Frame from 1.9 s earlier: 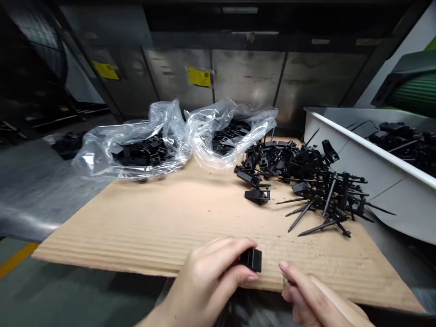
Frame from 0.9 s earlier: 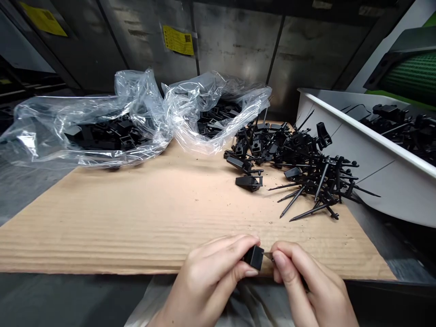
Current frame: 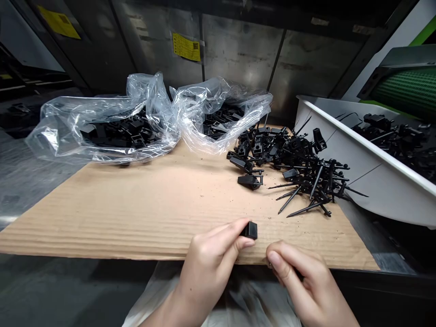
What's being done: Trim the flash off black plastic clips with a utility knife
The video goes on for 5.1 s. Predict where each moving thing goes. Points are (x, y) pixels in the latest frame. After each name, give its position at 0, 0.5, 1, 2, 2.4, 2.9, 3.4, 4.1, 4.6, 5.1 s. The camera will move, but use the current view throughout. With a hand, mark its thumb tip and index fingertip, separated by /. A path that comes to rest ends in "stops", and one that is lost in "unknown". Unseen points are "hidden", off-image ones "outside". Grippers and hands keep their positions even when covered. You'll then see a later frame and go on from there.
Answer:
black plastic clip: (250, 231) (249, 237) (261, 249) (258, 255) (251, 233) (256, 251) (255, 243) (261, 243) (253, 246) (256, 247)
utility knife: (270, 265) hidden hidden (267, 262) (252, 301) (269, 253) (280, 249) (293, 244) (278, 250) (263, 256)
left hand: (246, 238)/(259, 230) (246, 242)/(257, 234) (256, 251)/(272, 240) (258, 259)/(270, 251) (252, 244)/(266, 234) (255, 255)/(273, 245) (254, 247)/(266, 236) (263, 256)/(270, 241) (263, 253)/(261, 239) (254, 246)/(263, 235)
right hand: (272, 250)/(277, 277) (270, 266)/(259, 232) unknown

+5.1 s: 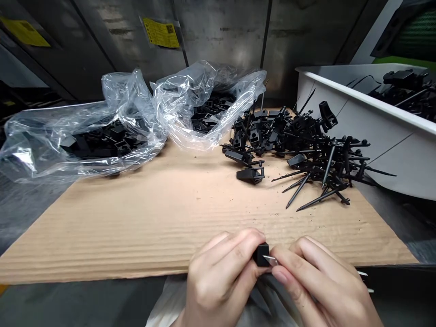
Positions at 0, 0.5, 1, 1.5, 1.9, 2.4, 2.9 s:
black plastic clip: (262, 254) (263, 256) (263, 260) (262, 259) (259, 265) stops
utility knife: (272, 261) (271, 262) (282, 249) (273, 266) (295, 232) (270, 267) (284, 252)
left hand: (260, 253)/(269, 241) (261, 254)/(272, 244) (267, 262)/(271, 248) (263, 257)/(272, 248) (261, 264)/(271, 252) (262, 257)/(272, 248) (260, 261)/(270, 251)
right hand: (278, 270)/(267, 261) (278, 270)/(269, 268) (291, 254)/(284, 247) (277, 274)/(271, 269) (298, 254)/(289, 247) (274, 275)/(265, 260) (270, 270)/(271, 251)

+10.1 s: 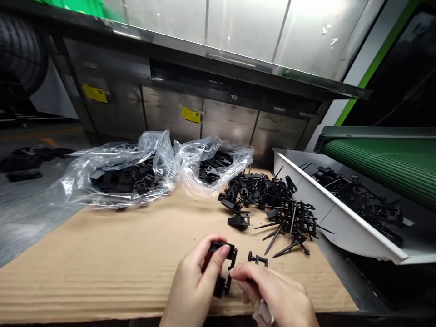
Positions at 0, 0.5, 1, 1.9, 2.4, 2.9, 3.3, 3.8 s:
utility knife: (263, 312) (308, 300) (324, 238) (277, 256) (258, 263) (262, 279) (252, 276) (251, 272)
black plastic runner: (249, 263) (257, 258) (308, 200) (296, 200) stops
black plastic clip: (220, 286) (244, 280) (246, 269) (243, 274) stops
black plastic clip: (220, 246) (199, 242) stops
black plastic clip: (229, 253) (197, 256) stops
left hand: (229, 243)/(229, 243) (224, 254)/(213, 221) (240, 268)/(250, 268) (235, 279)/(245, 278) unknown
right hand: (248, 276)/(232, 278) (273, 266)/(262, 262) (314, 238)/(305, 216) unknown

